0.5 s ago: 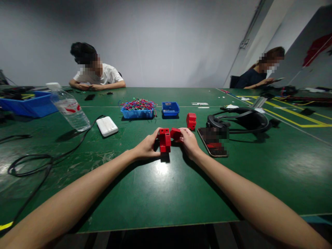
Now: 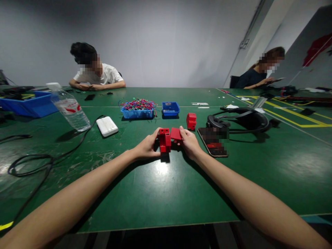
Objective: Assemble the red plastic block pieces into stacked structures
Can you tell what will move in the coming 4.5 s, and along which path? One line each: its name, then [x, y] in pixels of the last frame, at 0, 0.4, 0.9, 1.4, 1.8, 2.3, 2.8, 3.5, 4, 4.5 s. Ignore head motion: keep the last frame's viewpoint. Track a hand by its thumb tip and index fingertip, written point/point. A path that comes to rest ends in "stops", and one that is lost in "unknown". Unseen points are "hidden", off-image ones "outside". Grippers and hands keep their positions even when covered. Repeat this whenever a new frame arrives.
right hand: [178, 125]/[177, 133] [180, 128]/[178, 128] [176, 132]/[178, 128] [175, 128]/[176, 129] [179, 125]/[176, 131] [182, 125]/[175, 132] [183, 122]/[176, 131] [180, 124]/[179, 129] [176, 127]/[178, 130] [177, 126]/[178, 133]

